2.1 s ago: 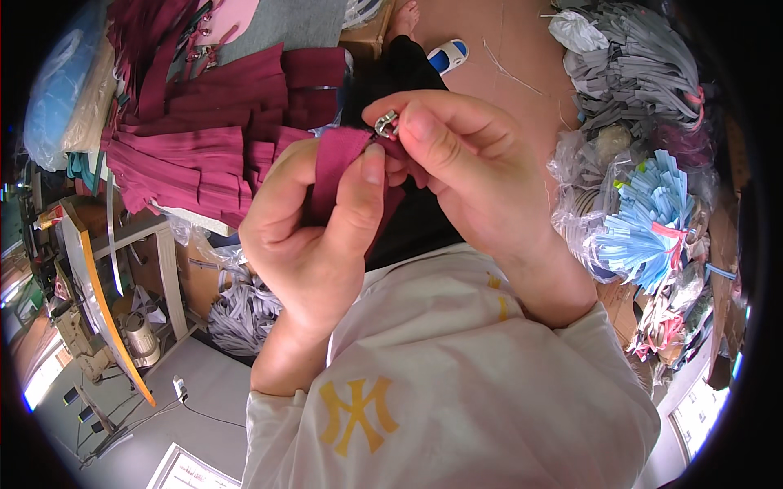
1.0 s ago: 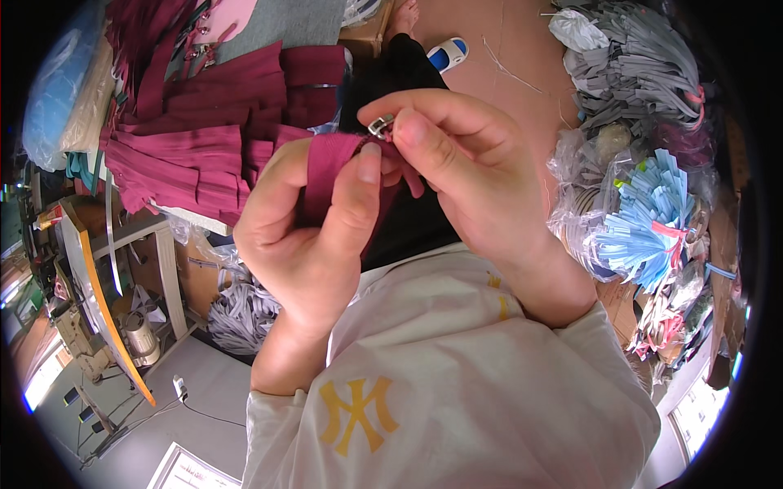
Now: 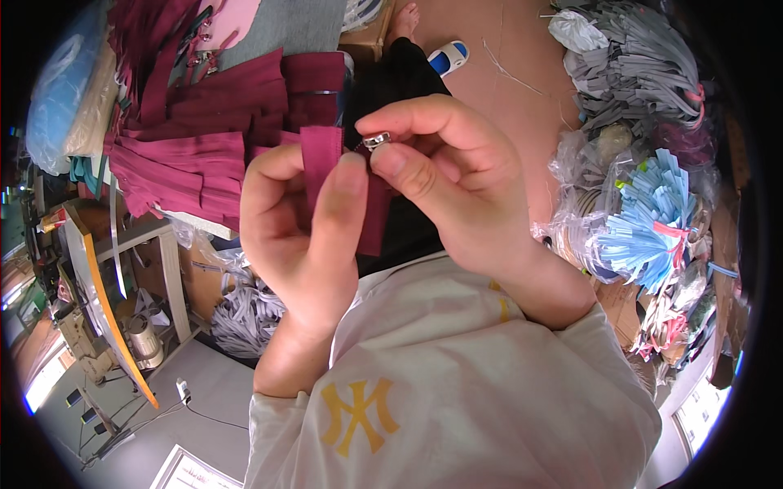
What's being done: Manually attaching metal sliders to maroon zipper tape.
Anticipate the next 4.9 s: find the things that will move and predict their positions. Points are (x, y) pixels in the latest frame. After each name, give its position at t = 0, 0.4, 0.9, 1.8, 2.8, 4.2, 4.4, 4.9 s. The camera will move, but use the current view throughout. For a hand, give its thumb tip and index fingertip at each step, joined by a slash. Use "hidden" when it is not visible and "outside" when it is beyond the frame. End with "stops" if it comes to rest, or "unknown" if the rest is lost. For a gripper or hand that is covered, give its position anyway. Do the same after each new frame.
maroon zipper tape: (325, 165) (369, 188) (381, 188) (383, 194) (382, 193) (386, 201) (388, 201) (382, 205)
metal slider with maroon pull cord: (377, 141) (375, 130) (379, 132) (375, 142) (370, 152) stops
left hand: (348, 164)/(333, 147) (328, 170)/(330, 146) (354, 166)/(339, 145) (352, 178)/(331, 157) (359, 184)/(335, 164) (355, 189)/(339, 162) (358, 186)/(343, 159) (352, 183)/(340, 150)
right hand: (387, 159)/(370, 128) (392, 153)/(369, 116) (397, 158)/(382, 121) (393, 165)/(378, 121) (391, 165)/(376, 134) (393, 159)/(383, 143) stops

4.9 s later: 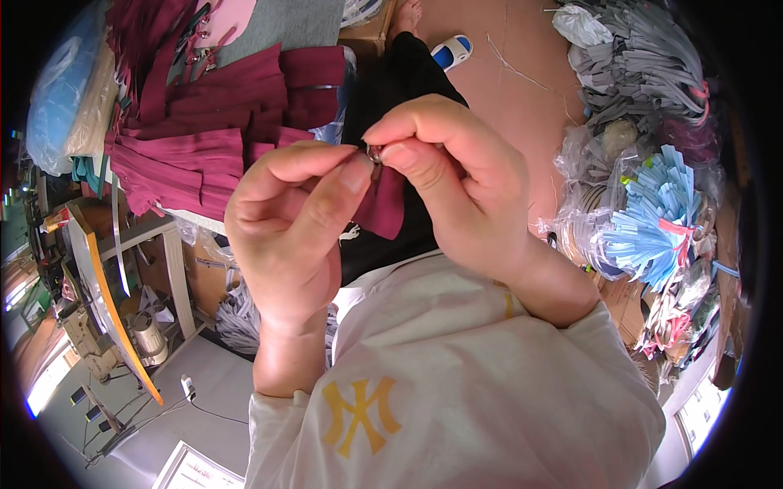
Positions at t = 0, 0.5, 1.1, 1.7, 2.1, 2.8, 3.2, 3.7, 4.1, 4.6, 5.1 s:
maroon zipper tape: (383, 202) (390, 197) (380, 203) (411, 199) (405, 204) (391, 204) (390, 208) (383, 201) (381, 202) (377, 205) (379, 198)
metal slider with maroon pull cord: (373, 153) (377, 151) (372, 158) (406, 166) (403, 166) (388, 162) (384, 166) (377, 159) (373, 160) stops
left hand: (352, 179)/(340, 145) (354, 183)/(334, 142) (346, 179)/(327, 140) (378, 201)/(370, 163) (381, 197)/(371, 172) (373, 197)/(356, 174) (369, 198)/(355, 178) (359, 187)/(348, 168) (360, 191)/(346, 169) (341, 184)/(334, 159) (336, 178)/(337, 150)
right hand: (385, 153)/(384, 138) (391, 154)/(389, 137) (388, 156)/(383, 141) (416, 162)/(413, 150) (413, 162)/(409, 146) (401, 161)/(396, 146) (396, 164)/(394, 148) (392, 161)/(388, 141) (395, 161)/(380, 144) (390, 164)/(376, 147) (390, 158)/(380, 140)

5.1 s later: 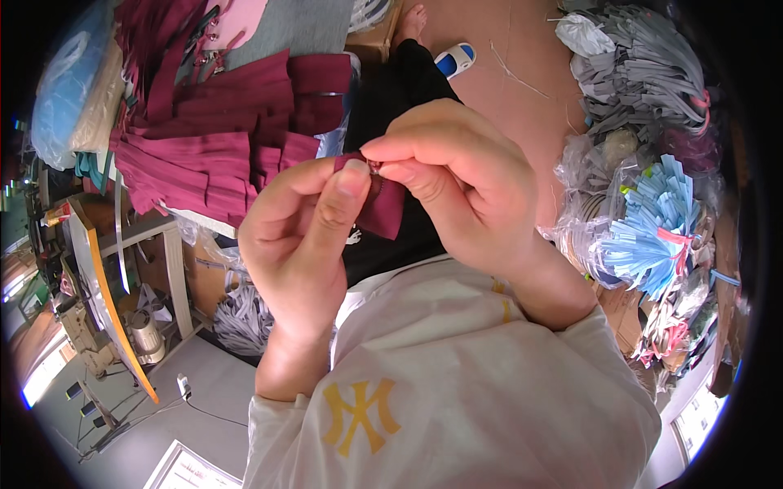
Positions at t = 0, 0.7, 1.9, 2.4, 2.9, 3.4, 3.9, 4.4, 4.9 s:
maroon zipper tape: (382, 205) (374, 213) (363, 213) (364, 211) (357, 189) (375, 216) (386, 218) (395, 211) (387, 212)
metal slider with maroon pull cord: (372, 166) (352, 165) (341, 165) (351, 168) (372, 223) (395, 264) (410, 274) (405, 275) (398, 266)
left hand: (340, 184)/(342, 157) (335, 178)/(330, 139) (312, 174)/(323, 145) (313, 181)/(330, 148) (356, 223)/(352, 205) (381, 271)/(378, 264) (398, 273)/(390, 269) (403, 290)/(377, 255) (409, 279)/(372, 245)
right hand: (393, 166)/(384, 149) (390, 202)/(385, 140) (375, 189)/(389, 189) (373, 191)/(377, 163) (383, 220)/(392, 183) (403, 243)/(407, 236) (396, 265)/(412, 244) (398, 262)/(408, 243) (395, 271)/(395, 244)

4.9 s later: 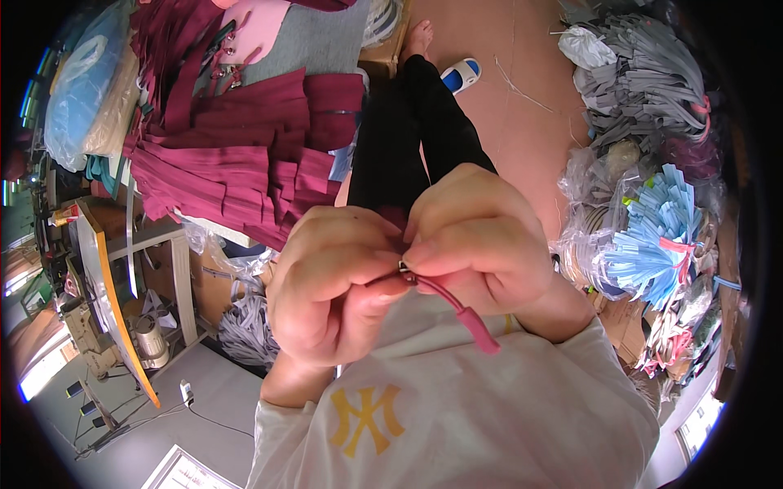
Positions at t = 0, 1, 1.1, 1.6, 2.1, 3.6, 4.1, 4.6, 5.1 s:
maroon zipper tape: (396, 222) (400, 259) (400, 261) (404, 237) (413, 237) (403, 208) (409, 251) (408, 225) (399, 232)
metal slider with maroon pull cord: (406, 273) (396, 218) (395, 219) (398, 191) (403, 190) (404, 291) (413, 272) (409, 271) (398, 278)
left hand: (417, 285)/(383, 252) (380, 237)/(370, 216) (380, 239)/(371, 218) (384, 223)/(380, 199) (393, 227)/(382, 205) (389, 291)/(394, 266) (401, 272)/(391, 251) (403, 271)/(392, 251) (377, 272)/(368, 254)
right hand: (403, 277)/(404, 251) (399, 237)/(403, 195) (401, 232)/(400, 190) (406, 202)/(410, 174) (427, 198)/(419, 176) (409, 298)/(417, 294) (427, 289)/(429, 260) (415, 281)/(419, 261) (413, 284)/(412, 268)

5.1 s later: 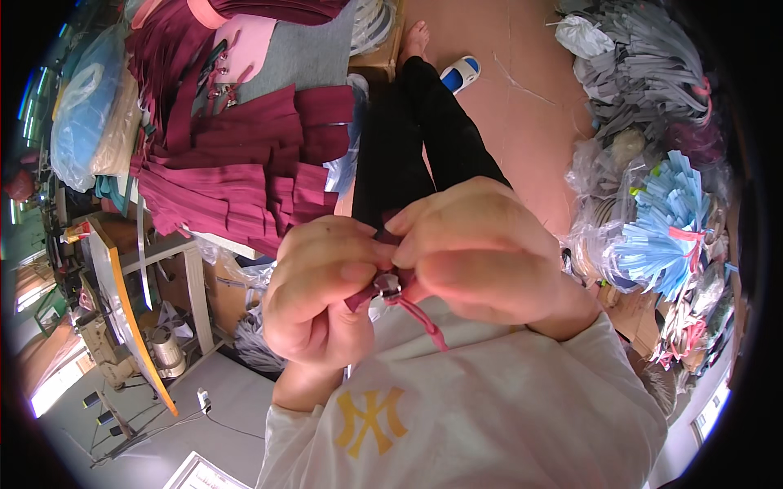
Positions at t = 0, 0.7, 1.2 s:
maroon zipper tape: (387, 242) (382, 246) (375, 223)
metal slider with maroon pull cord: (388, 287) (372, 284) (371, 280)
left hand: (369, 281)/(359, 264) (367, 291)/(349, 260) (356, 282)/(337, 261)
right hand: (404, 291)/(396, 278) (400, 281)/(405, 254) (389, 270)/(392, 258)

